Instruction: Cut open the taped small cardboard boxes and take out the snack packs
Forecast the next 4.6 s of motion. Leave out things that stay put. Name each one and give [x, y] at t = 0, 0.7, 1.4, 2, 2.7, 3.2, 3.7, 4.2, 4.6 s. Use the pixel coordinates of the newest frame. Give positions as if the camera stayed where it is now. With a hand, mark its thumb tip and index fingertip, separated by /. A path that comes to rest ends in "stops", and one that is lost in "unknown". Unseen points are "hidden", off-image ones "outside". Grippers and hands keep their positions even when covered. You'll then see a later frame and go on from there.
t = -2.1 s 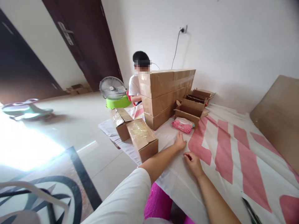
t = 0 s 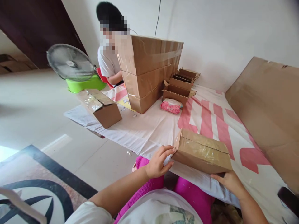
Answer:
green utility knife: hidden [239, 169] [206, 139] [276, 165] [243, 184] stops
small white sticker: hidden hidden hidden hidden [172, 150] [172, 141] [173, 141] [204, 191] [271, 198]
left hand: [173, 162]/[175, 150] [183, 155]/[187, 147] [183, 155]/[187, 147] [182, 154]/[186, 147] [173, 152]/[174, 146] [175, 142]/[177, 139] [174, 140]/[176, 141] [197, 186]/[199, 189] [193, 183]/[198, 186]
right hand: [213, 173]/[213, 164] [233, 160]/[238, 159] [201, 140]/[189, 135] [260, 160]/[237, 151] [229, 170]/[228, 169] [229, 167]/[225, 165] [227, 168]/[227, 171] [217, 189]/[211, 199] [271, 197]/[267, 204]

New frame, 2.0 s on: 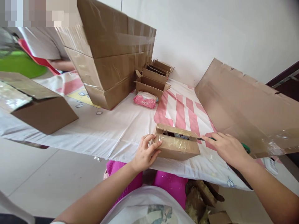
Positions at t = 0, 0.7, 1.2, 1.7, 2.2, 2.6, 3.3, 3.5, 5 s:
green utility knife: [227, 144] [207, 161] stops
white Meal snack pack: hidden hidden hidden hidden hidden hidden hidden [177, 134] [175, 143]
small white sticker: hidden [147, 147] [148, 138] [148, 138] [178, 179] [223, 167] hidden hidden hidden
left hand: [158, 149]/[161, 142] [149, 149]/[149, 142] [150, 138]/[152, 135] [149, 136]/[152, 136] [172, 177]/[174, 179] [169, 174]/[173, 176] [159, 146]/[158, 139] [161, 143]/[161, 138] [152, 153]/[166, 146]
right hand: [217, 142]/[203, 138] [197, 153]/[197, 153] [197, 151]/[195, 150] [196, 152]/[196, 155] [188, 174]/[184, 184] [223, 166]/[220, 172] [233, 170]/[235, 170] [220, 156]/[219, 157] [183, 145]/[187, 141]

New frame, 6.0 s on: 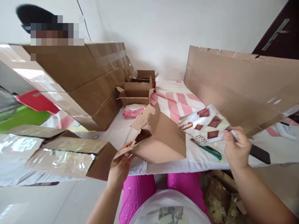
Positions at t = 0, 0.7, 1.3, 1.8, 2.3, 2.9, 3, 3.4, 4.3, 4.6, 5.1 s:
small taped cardboard box: [156, 138] [137, 123] [130, 115] [129, 102] stops
white Meal snack pack: [206, 126] [187, 152] [179, 150] [181, 145] [167, 125] [136, 132] [136, 132] [135, 132] [132, 123] [132, 114] [132, 114]
left hand: [127, 152]/[129, 149] [133, 144]/[119, 140] [142, 137]/[137, 129] [168, 154]/[169, 141] [161, 130]/[155, 122] [133, 137]/[121, 133] [134, 138]/[124, 133] [138, 142]/[134, 136] [136, 131]/[134, 127] [140, 126]/[137, 119] [139, 127]/[135, 121]
right hand: [225, 131]/[224, 134] [199, 148]/[199, 149] [190, 148]/[192, 144] [188, 152]/[190, 143] [172, 131]/[173, 126] [150, 136]/[149, 133] [150, 137]/[150, 132] [148, 139]/[148, 132] [148, 142]/[146, 140] stops

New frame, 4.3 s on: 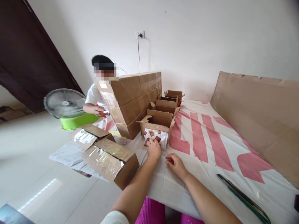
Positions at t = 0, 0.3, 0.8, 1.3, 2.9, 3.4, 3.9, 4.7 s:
small taped cardboard box: [112, 162] [112, 162] [112, 162] [112, 162] hidden hidden [179, 176] [166, 179]
small taped cardboard box with loose flap: [90, 137] [90, 137] [90, 137] [90, 137] [107, 152] [105, 158] stops
green utility knife: [244, 199] [244, 199] [244, 199] [244, 199] [244, 199] [244, 199] [234, 191] [222, 182]
white Meal snack pack: [156, 138] [158, 129] stops
left hand: [157, 146]/[156, 142] [161, 142]/[161, 134] [161, 143]/[158, 136] [159, 198]/[162, 184] [79, 158]/[85, 150] [104, 169]/[102, 167] [164, 189]/[163, 172] [164, 190]/[163, 171]

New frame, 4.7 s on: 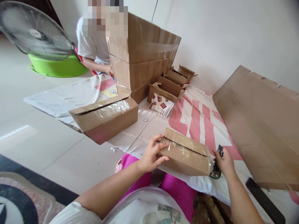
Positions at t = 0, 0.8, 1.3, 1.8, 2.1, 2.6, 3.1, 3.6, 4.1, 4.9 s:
small taped cardboard box: [185, 153] [184, 156] [186, 154] [187, 154] [186, 160] [183, 154] [182, 152] [182, 151] [190, 157] [190, 158]
green utility knife: [217, 163] [185, 142] [229, 163] [225, 179] stops
small white sticker: hidden hidden hidden hidden hidden hidden [157, 143] [157, 144] [175, 178] [253, 209]
left hand: [168, 160]/[169, 144] [168, 159]/[168, 145] [166, 155]/[168, 144] [162, 152]/[166, 143] [165, 161]/[165, 160] [154, 154]/[161, 153] [159, 148]/[159, 138] [160, 144]/[158, 143] [170, 176]/[172, 181] [163, 161]/[166, 159]
right hand: [213, 149]/[217, 154] [182, 147]/[178, 147] [223, 162]/[225, 164] [209, 164]/[209, 164] [218, 147]/[216, 146] [179, 168]/[181, 163] [179, 167]/[182, 164] [179, 167]/[182, 164] [177, 196]/[181, 174] [256, 206]/[258, 211]

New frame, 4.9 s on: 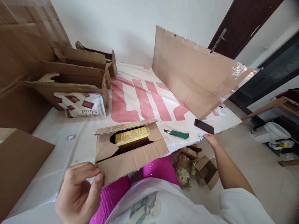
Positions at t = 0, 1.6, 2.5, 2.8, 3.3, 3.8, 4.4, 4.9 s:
small taped cardboard box: [131, 148] [126, 147] [75, 117] [66, 115] stops
yellow snack box: [132, 136] [132, 136] [163, 101] [140, 139] [139, 140] [144, 104] [142, 119] [84, 132]
left hand: [103, 175]/[100, 173] [99, 156]/[96, 151] [76, 134]/[28, 127] [102, 144]/[84, 138] [116, 149]/[119, 142] [138, 112]/[131, 102] [140, 135]/[128, 123] unknown
right hand: [202, 134]/[204, 135] [160, 130]/[156, 129] [171, 113]/[174, 107] [152, 137]/[154, 129] [146, 146]/[147, 138] [147, 108]/[148, 107] [147, 122]/[146, 116] [104, 136]/[106, 120]

